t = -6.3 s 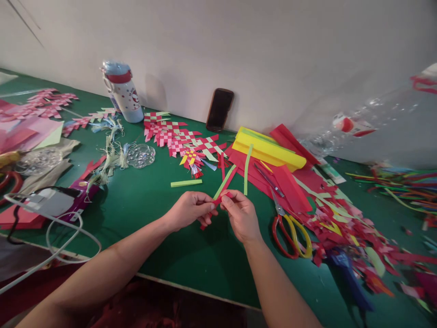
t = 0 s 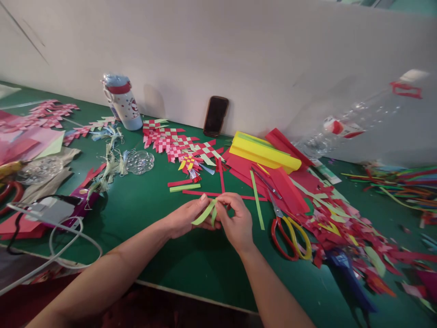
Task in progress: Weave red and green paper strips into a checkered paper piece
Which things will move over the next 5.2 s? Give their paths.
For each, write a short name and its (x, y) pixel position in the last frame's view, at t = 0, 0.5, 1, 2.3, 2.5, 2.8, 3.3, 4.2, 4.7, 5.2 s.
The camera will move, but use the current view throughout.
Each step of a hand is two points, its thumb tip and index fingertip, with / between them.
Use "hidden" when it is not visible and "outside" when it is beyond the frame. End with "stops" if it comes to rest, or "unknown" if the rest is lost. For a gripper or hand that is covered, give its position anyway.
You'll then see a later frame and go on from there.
light green paper strip: (211, 208) (213, 208) (215, 206) (223, 201) (222, 202) (225, 200) (228, 202) stops
left hand: (207, 193)/(222, 211) (221, 214)/(216, 218) (220, 209)/(215, 219) (218, 207)/(211, 202) (219, 209)/(212, 203) (219, 209)/(215, 205) (220, 210)/(213, 205) (219, 209)/(215, 211) stops
right hand: (219, 202)/(217, 203) (222, 202)/(220, 200) (218, 203)/(216, 205) (218, 202)/(217, 204) (216, 202)/(219, 208) (224, 198)/(225, 205) (219, 201)/(218, 204) (217, 202)/(216, 209) stops

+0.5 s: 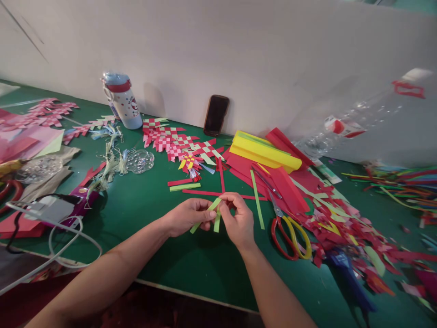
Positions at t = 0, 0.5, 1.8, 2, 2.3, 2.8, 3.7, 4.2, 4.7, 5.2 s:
light green paper strip: (213, 207) (215, 205) (223, 201) (222, 202) (225, 199) (228, 201) stops
left hand: (221, 213)/(216, 217) (220, 208)/(215, 218) (218, 206)/(211, 201) (219, 209)/(212, 202) (219, 208)/(215, 205) (220, 210)/(213, 204) (219, 208)/(215, 210) stops
right hand: (222, 201)/(220, 199) (218, 202)/(216, 204) (218, 201)/(217, 203) (216, 201)/(219, 207) (224, 197)/(225, 204) (219, 200)/(218, 204) (217, 201)/(216, 208) (218, 200)/(216, 204) (217, 201)/(215, 206) (219, 201)/(218, 207)

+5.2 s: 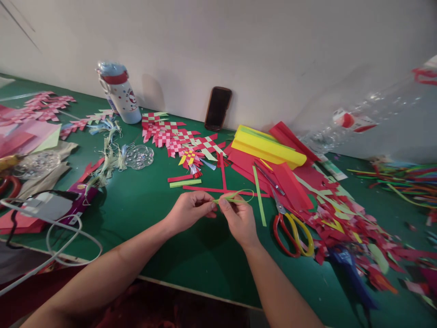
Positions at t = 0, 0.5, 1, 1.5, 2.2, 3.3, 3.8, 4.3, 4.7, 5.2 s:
light green paper strip: (232, 198) (232, 199) (231, 199) (229, 198) (228, 199) (225, 200) (223, 199) (213, 187) (186, 178) (181, 178)
left hand: (221, 204)/(216, 207) (218, 206)/(216, 208) (220, 207)/(217, 209) (222, 205)/(215, 210) (219, 209)/(218, 208) (220, 206)/(215, 211) (218, 205)/(213, 210) (199, 191)/(199, 197) (176, 179)/(178, 179) (202, 195)/(205, 190)
right hand: (221, 198)/(219, 205) (220, 199)/(220, 202) (218, 200)/(219, 203) (229, 195)/(229, 199) (225, 196)/(225, 201) (234, 192)/(234, 194) (231, 192)/(231, 197) (237, 188)/(234, 184) (226, 194)/(224, 191) (227, 195)/(225, 196)

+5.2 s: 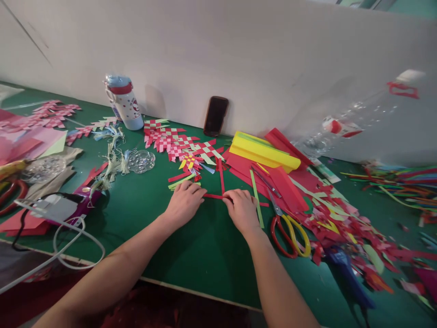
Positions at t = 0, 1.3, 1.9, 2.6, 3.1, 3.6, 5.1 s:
long red paper strip: (220, 198) (226, 206) (238, 190) (227, 200) (228, 197) (229, 192) (241, 196)
left hand: (201, 197)/(205, 193) (212, 195)/(214, 200) (215, 200)/(212, 211) (218, 203)/(224, 214) (223, 212)/(216, 218) (222, 208)/(213, 216) (217, 207)/(213, 208)
right hand: (226, 198)/(223, 199) (223, 211)/(224, 212) (240, 198)/(238, 201) (232, 194)/(231, 194) (236, 191)/(235, 193) (218, 203)/(220, 199) (222, 199)/(220, 201)

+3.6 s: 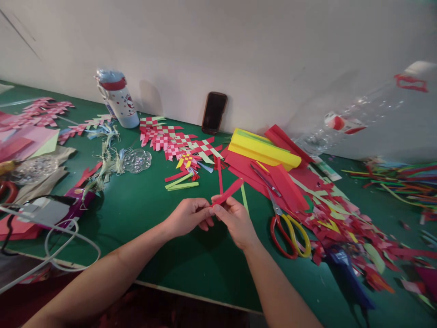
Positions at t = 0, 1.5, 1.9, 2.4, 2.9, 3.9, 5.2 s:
long red paper strip: (227, 193) (240, 198) (241, 198) (241, 198) (241, 199) (238, 196) (231, 201)
left hand: (220, 209)/(211, 217) (215, 208)/(211, 209) (216, 209)/(212, 208) (215, 207)/(212, 207) (214, 206)/(211, 207) (216, 204)/(210, 208) (218, 209)/(213, 213)
right hand: (216, 204)/(218, 200) (220, 200)/(218, 202) (219, 200)/(217, 202) (217, 201)/(216, 204) (220, 199)/(219, 203) (231, 195)/(230, 197) (221, 200)/(222, 204)

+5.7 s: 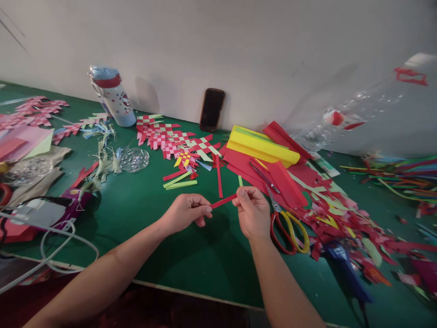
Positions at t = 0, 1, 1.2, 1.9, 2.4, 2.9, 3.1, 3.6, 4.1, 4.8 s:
left hand: (216, 208)/(210, 212) (213, 206)/(209, 210) (214, 206)/(209, 209) (213, 215)/(214, 222) (214, 208)/(214, 208) (216, 208)/(212, 211) (215, 203)/(214, 213) (217, 211)/(211, 218) (212, 200)/(210, 211) (216, 205)/(211, 214)
right hand: (239, 189)/(238, 192) (223, 196)/(223, 198) (232, 190)/(233, 195) (217, 214)/(218, 212) (228, 192)/(229, 196) (215, 199)/(216, 202) (216, 198)/(217, 202) (216, 198)/(215, 204) (215, 199)/(217, 207) (213, 200)/(214, 209)

